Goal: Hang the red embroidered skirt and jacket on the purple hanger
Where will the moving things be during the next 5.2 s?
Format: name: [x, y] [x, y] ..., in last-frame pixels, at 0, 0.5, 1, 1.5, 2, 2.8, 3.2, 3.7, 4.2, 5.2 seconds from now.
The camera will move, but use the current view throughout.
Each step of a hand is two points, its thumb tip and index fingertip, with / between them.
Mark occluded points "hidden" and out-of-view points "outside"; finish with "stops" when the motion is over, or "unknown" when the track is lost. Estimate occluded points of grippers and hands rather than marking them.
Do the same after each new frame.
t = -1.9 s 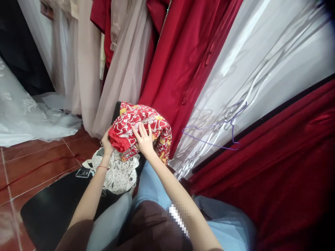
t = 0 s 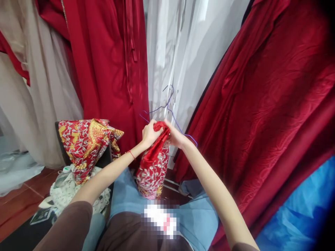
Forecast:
red embroidered skirt: [154, 162] [164, 164] [164, 168] [166, 165] [168, 166] [170, 167] [173, 161] [168, 163] [160, 162] [157, 157]
left hand: [161, 127]/[158, 126] [134, 109]/[131, 109] [152, 131]/[153, 125] [147, 132]/[149, 129] [148, 134]/[149, 129] [161, 137]/[154, 138] [159, 137]/[152, 137] [140, 130]/[137, 124] [125, 120]/[122, 117] [138, 107]/[137, 99]
right hand: [161, 123]/[159, 133] [178, 152]/[181, 153] [196, 165]/[195, 165] [199, 138]/[197, 140] [200, 138]/[202, 144] [205, 130]/[207, 132] [183, 115]/[182, 118] [184, 121]/[182, 120] [182, 125]/[181, 120] [176, 123]/[175, 121]

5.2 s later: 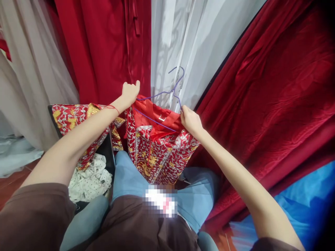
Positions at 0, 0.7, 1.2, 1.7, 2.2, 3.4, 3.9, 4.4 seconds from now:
red embroidered skirt: [159, 146] [167, 146] [166, 148] [167, 147] [164, 144] [161, 143] [160, 146] [164, 142]
right hand: [181, 112]/[179, 110] [204, 114]/[201, 112] [186, 133]/[190, 133] [178, 136]/[175, 136] [158, 110]/[159, 107] [146, 81]/[149, 84] [160, 121]/[160, 125] unknown

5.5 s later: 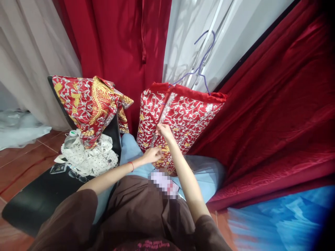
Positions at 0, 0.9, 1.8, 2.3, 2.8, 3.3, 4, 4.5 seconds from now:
red embroidered skirt: [175, 125] [176, 126] [175, 129] [177, 126] [176, 129] [177, 131] stops
left hand: [162, 156]/[160, 154] [157, 128]/[155, 133] [159, 82]/[155, 88] [155, 79]/[153, 89] unknown
right hand: [157, 125]/[157, 129] [162, 107]/[160, 109] [221, 98]/[222, 99] [224, 78]/[219, 87] [220, 85]/[218, 91] [165, 95]/[166, 110] [169, 97]/[167, 104] [168, 113]/[169, 113]

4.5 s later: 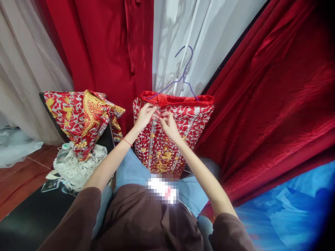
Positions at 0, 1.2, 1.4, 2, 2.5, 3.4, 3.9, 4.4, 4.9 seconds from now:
left hand: [160, 107]/[156, 108] [157, 113]/[155, 114] [157, 113]/[154, 113] [156, 113]/[157, 120] [156, 118]/[156, 124] [159, 102]/[157, 103] [148, 109]/[149, 112] [163, 108]/[159, 109] [156, 100]/[154, 105]
right hand: [159, 119]/[160, 118] [154, 106]/[160, 115] [155, 108]/[159, 113] [160, 114]/[159, 115] [161, 124]/[161, 121] [163, 101]/[165, 104] [170, 112]/[171, 113] [160, 103]/[157, 103] [159, 102]/[157, 102]

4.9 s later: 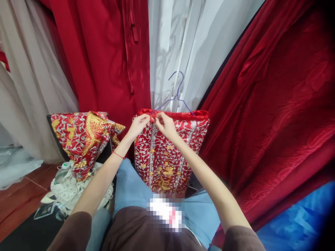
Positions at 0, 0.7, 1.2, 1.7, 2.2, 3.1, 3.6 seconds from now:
red and gold embroidered jacket: [84, 139] [84, 139] [84, 139] [84, 139] [74, 136] [116, 110] [105, 108]
left hand: [153, 117]/[151, 122] [139, 114]/[139, 116] [143, 109]/[142, 111] [142, 118]/[138, 109] [94, 142]/[74, 131] [123, 131]/[69, 108] [115, 107]/[104, 95]
right hand: [155, 119]/[154, 119] [174, 118]/[171, 118] [206, 117]/[208, 119] [197, 111]/[201, 105] [100, 139]/[83, 125] [114, 58]/[118, 68] [107, 69]/[112, 75]

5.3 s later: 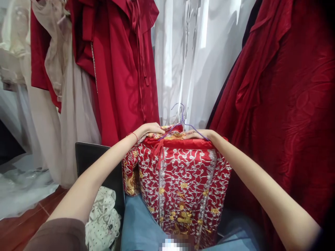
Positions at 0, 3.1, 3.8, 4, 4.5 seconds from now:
red and gold embroidered jacket: [137, 157] [161, 140] [154, 156] [159, 152] [158, 153]
left hand: [165, 133]/[163, 135] [140, 153]/[137, 151] [198, 156]/[194, 151] [213, 151]/[208, 142] [208, 141]/[202, 141]

